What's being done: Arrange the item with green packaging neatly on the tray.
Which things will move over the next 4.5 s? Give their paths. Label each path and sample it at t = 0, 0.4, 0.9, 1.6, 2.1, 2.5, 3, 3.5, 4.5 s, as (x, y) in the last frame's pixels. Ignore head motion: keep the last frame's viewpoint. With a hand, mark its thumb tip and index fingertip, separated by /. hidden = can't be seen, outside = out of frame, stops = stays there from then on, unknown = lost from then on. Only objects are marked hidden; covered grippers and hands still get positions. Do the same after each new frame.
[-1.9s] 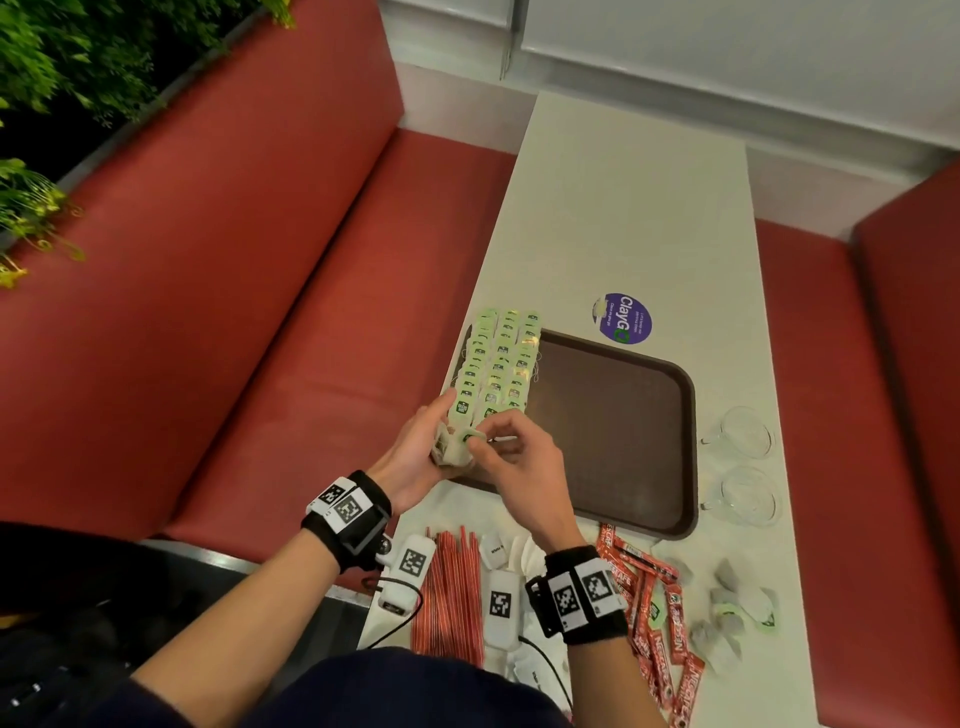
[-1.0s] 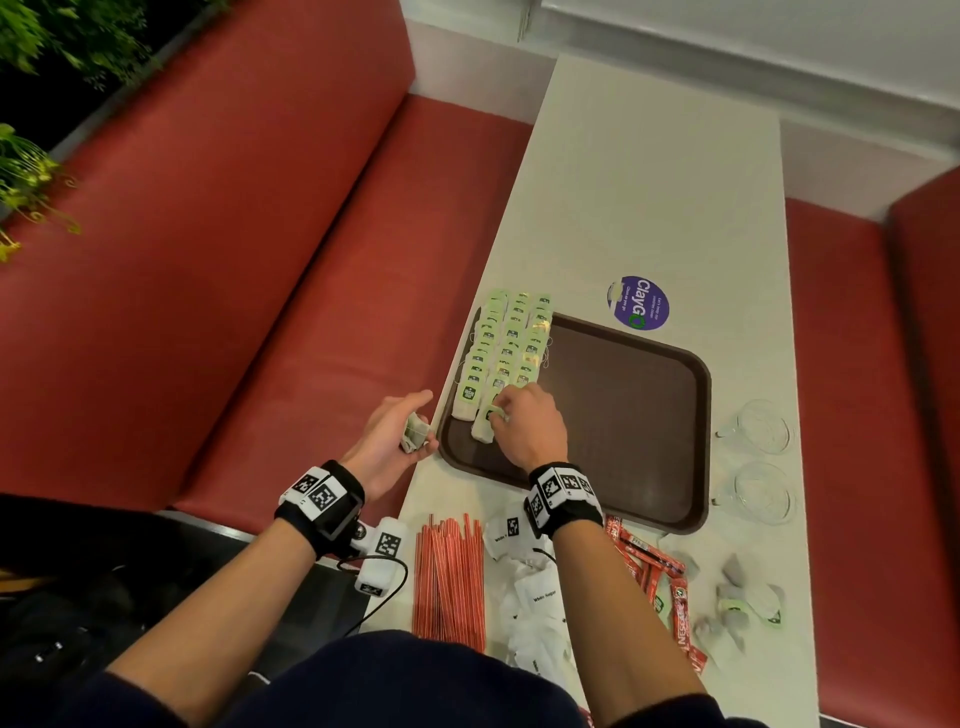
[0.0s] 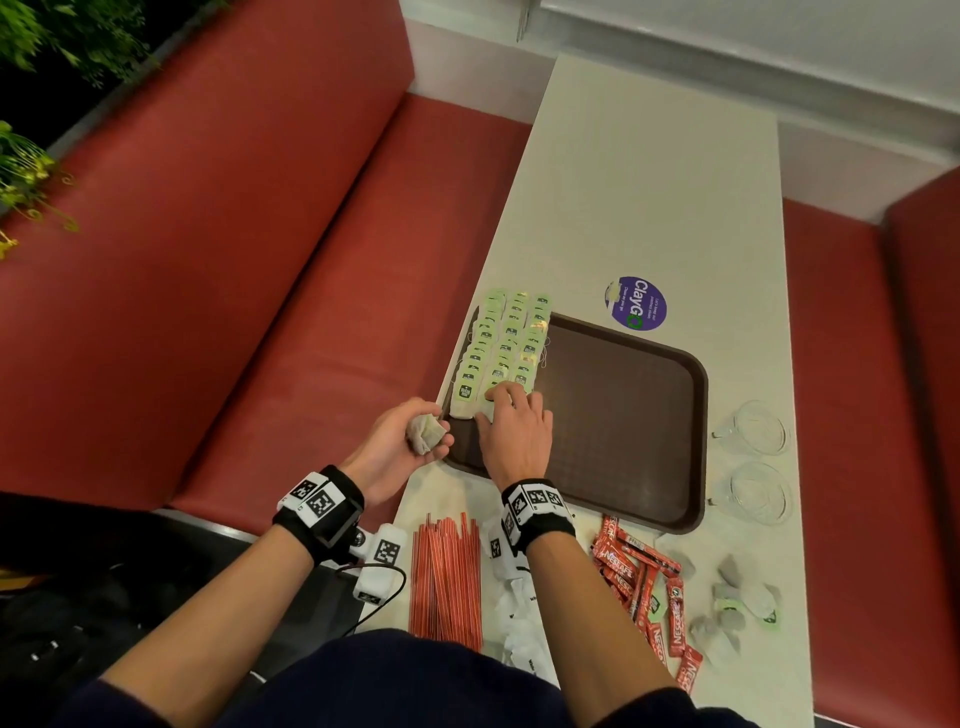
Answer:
green-tagged tea bag: hidden hidden (459, 433) (474, 440) (505, 441) (515, 428) (512, 419) (510, 415) hidden
green-tagged tea bag: (426, 434) (439, 425) hidden hidden (461, 432) (460, 430) (449, 414) hidden hidden
left hand: (440, 408)/(440, 410) (448, 427)/(457, 414) (501, 454)/(476, 423) (508, 473)/(481, 430) (499, 442)/(486, 441) (489, 439)/(478, 434) (476, 417)/(467, 422) (485, 403)/(491, 394) (541, 479)/(516, 409)
right hand: (482, 416)/(491, 401) (480, 405)/(476, 409) (484, 426)/(490, 429) (479, 432)/(486, 434) (509, 432)/(508, 423) (521, 430)/(516, 420) (518, 408)/(517, 390) (503, 426)/(510, 409) (522, 432)/(522, 438)

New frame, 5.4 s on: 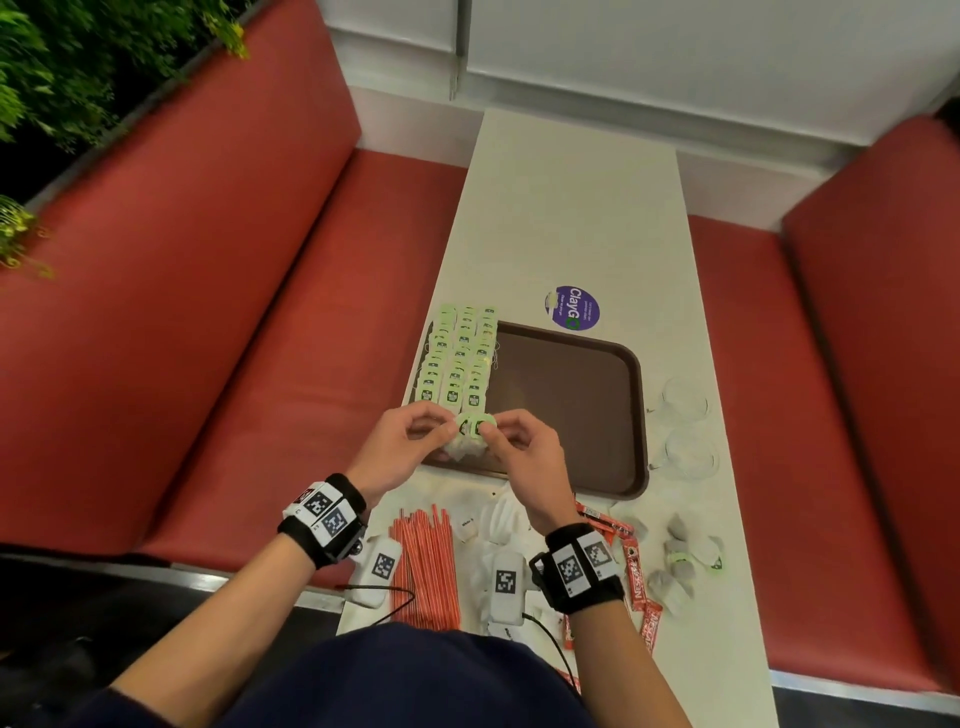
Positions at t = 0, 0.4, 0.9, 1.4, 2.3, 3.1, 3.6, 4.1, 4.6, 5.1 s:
green-tagged tea bag: (456, 438) (436, 437) (432, 416) (432, 425) (427, 408) (425, 404) (438, 400) (432, 397) (434, 385) (444, 393)
green-tagged tea bag: (473, 431) (457, 430) (448, 416) (454, 409) (466, 426) (471, 409) (466, 412) (476, 396) (484, 401) (481, 404)
left hand: (454, 427)/(455, 427) (433, 431)/(432, 429) (426, 411)/(428, 409) (435, 414)/(438, 413) (424, 401)/(425, 400) (422, 395)/(417, 399) (443, 391)/(426, 392) (456, 396)/(456, 398) (457, 379)/(457, 386) (472, 392)/(470, 396)
right hand: (485, 423)/(487, 425) (462, 417)/(464, 417) (453, 419)/(446, 393) (460, 400)/(457, 409) (473, 425)/(473, 427) (478, 412)/(476, 409) (474, 420)/(472, 407) (484, 399)/(480, 397) (477, 407)/(481, 404) (471, 409)/(470, 402)

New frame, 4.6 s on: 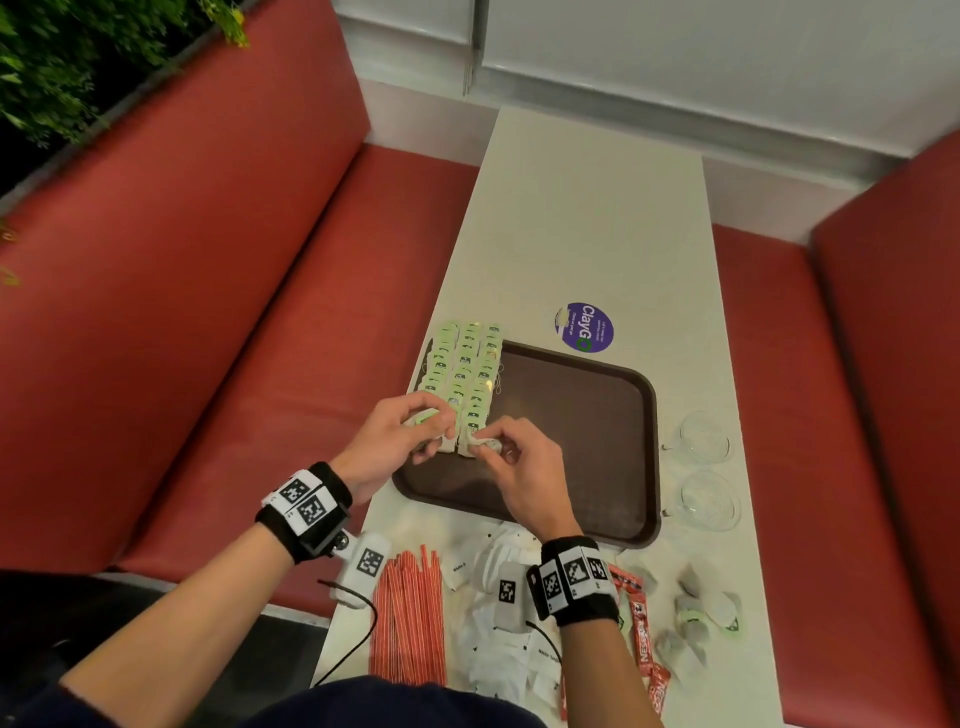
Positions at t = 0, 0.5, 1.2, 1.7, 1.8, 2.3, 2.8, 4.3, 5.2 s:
green-tagged tea bag: (426, 422) (436, 432) (424, 422) (424, 419) (424, 418) (396, 396) (416, 417) (431, 449) (418, 448)
green-tagged tea bag: (482, 440) (478, 444) (454, 451) (483, 449) (485, 448) (514, 446) (487, 445) (464, 463) (442, 455)
left hand: (452, 416)/(452, 424) (468, 432)/(466, 437) (451, 423)/(450, 425) (451, 419)/(446, 426) (451, 419)/(445, 425) (423, 390)/(420, 396) (431, 413)/(436, 418) (456, 454)/(454, 455) (416, 433)/(422, 434)
right hand: (473, 446)/(478, 443) (466, 449)/(466, 441) (470, 445)/(466, 449) (475, 441)/(482, 431) (476, 440)/(477, 433) (514, 440)/(514, 440) (490, 449)/(491, 439) (474, 440)/(470, 441) (452, 447)/(441, 438)

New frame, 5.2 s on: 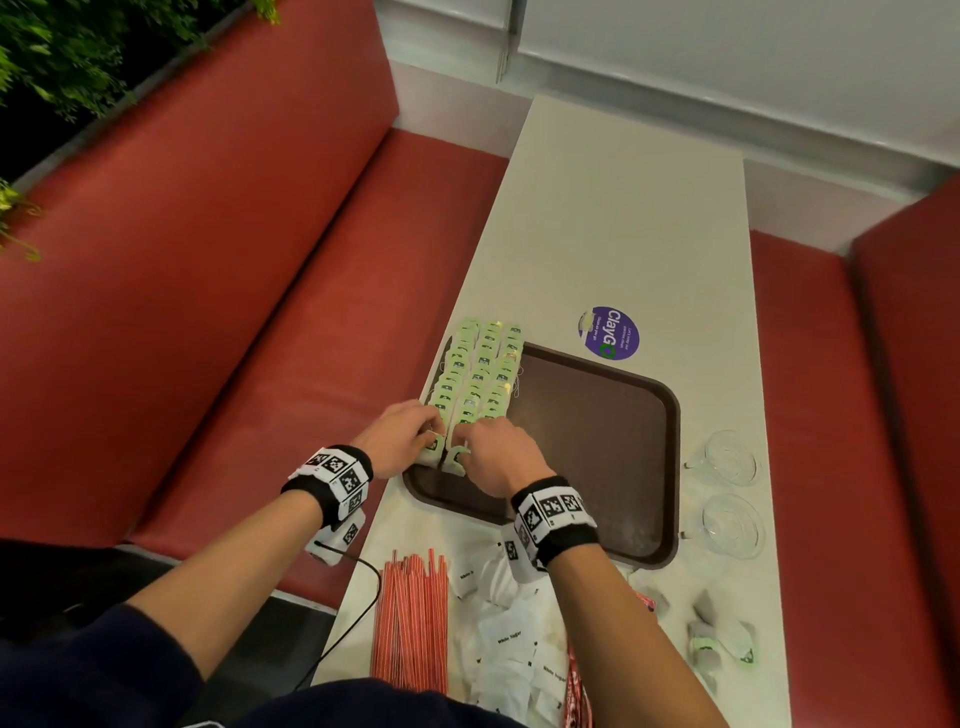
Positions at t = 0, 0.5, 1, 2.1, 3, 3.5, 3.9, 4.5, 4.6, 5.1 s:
bunch of green-tagged tea bags: (715, 638) (715, 638) (715, 638) (731, 664) (760, 692) (675, 626) (567, 569) (418, 488) (411, 480) (396, 468)
green-tagged tea bag: hidden hidden hidden hidden hidden hidden hidden (525, 485) (513, 482) (480, 459)
left hand: (430, 434)/(437, 436) (431, 427)/(437, 416) (427, 450)/(434, 434) (703, 700)/(712, 668) (690, 627)/(711, 629) (679, 576)/(674, 592) (577, 527)/(578, 543) (434, 464)/(445, 469) (425, 456)/(435, 464) (411, 445)/(418, 456)
right hand: (466, 451)/(456, 441) (469, 434)/(459, 414) (452, 450)/(457, 433) (747, 631)/(770, 621) (772, 663)/(786, 651) (683, 626)/(693, 595) (578, 576)/(588, 582) (522, 504)/(521, 484) (536, 483)/(517, 476) (493, 450)/(487, 436)

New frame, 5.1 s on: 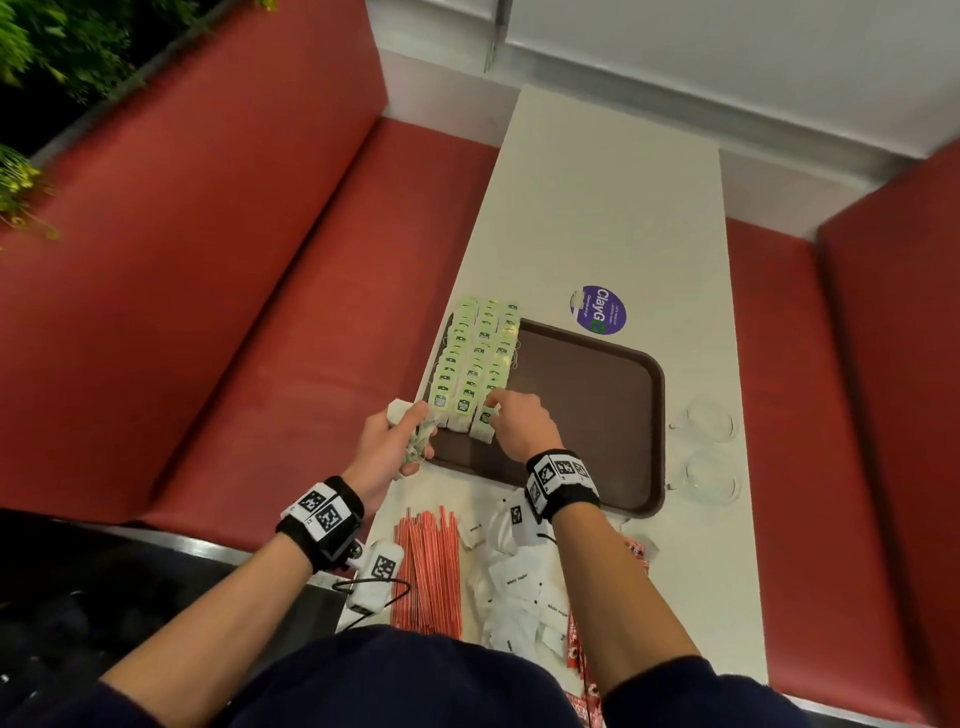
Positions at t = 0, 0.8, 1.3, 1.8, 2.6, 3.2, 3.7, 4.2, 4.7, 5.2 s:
bunch of green-tagged tea bags: (413, 426) (422, 424) (427, 420) (427, 404) (406, 406) (386, 416) (399, 416) (416, 395) stops
green-tagged tea bag: hidden hidden (447, 418) (460, 408) (470, 398) (435, 420) stops
green-tagged tea bag: hidden hidden hidden hidden hidden hidden (425, 408) (448, 400) (483, 385) (471, 384)
left hand: (424, 407)/(430, 419) (437, 402)/(441, 416) (438, 397)/(454, 416) (446, 392)/(448, 396) (422, 390)/(433, 400) (397, 406)/(399, 388) (419, 400)/(411, 398) (436, 383)/(439, 382) (450, 388)/(459, 380) (447, 396)/(434, 397)
right hand: (497, 414)/(490, 403) (480, 418)/(489, 402) (466, 406)/(471, 404) (461, 421)/(478, 413) (476, 396)/(484, 396) (442, 417)/(445, 402) (424, 400)/(429, 393) (467, 385)/(465, 382) (476, 398)/(485, 390) (473, 386)/(478, 382)

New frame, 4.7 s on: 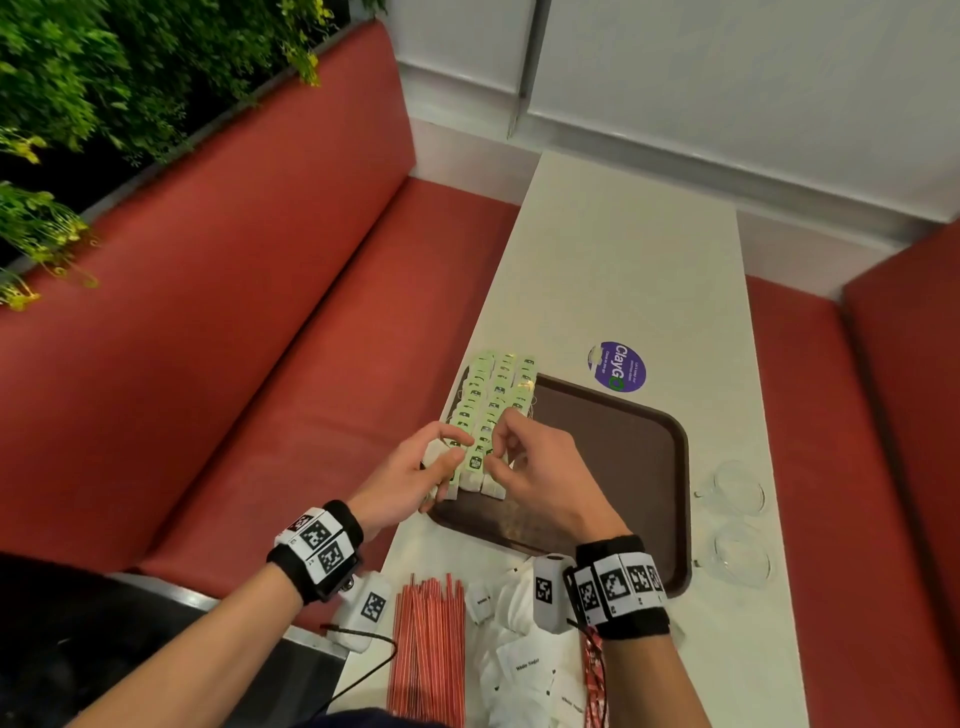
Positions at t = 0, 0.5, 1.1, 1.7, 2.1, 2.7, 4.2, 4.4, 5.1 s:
bunch of green-tagged tea bags: (438, 455) (431, 451) (438, 470) (437, 471) (438, 471) (440, 468) (435, 500) (436, 504) (455, 469)
green-tagged tea bag: (497, 447) (485, 443) (468, 483) (468, 486) (469, 490) (469, 483) (474, 486) (474, 486) hidden
left hand: (462, 448)/(472, 440) (459, 455)/(445, 455) (451, 482)/(450, 460) (450, 481)/(451, 459) (451, 481)/(450, 459) (460, 478)/(453, 458) (457, 469)/(462, 461) (434, 504)/(450, 461) (457, 460)/(470, 436)
right hand: (489, 460)/(499, 453) (487, 446)/(492, 442) (478, 471)/(473, 461) (468, 486)/(476, 463) (481, 481)/(478, 468) (474, 459)/(477, 452) (506, 490)/(503, 480) (502, 485)/(499, 477) (462, 482)/(473, 478)

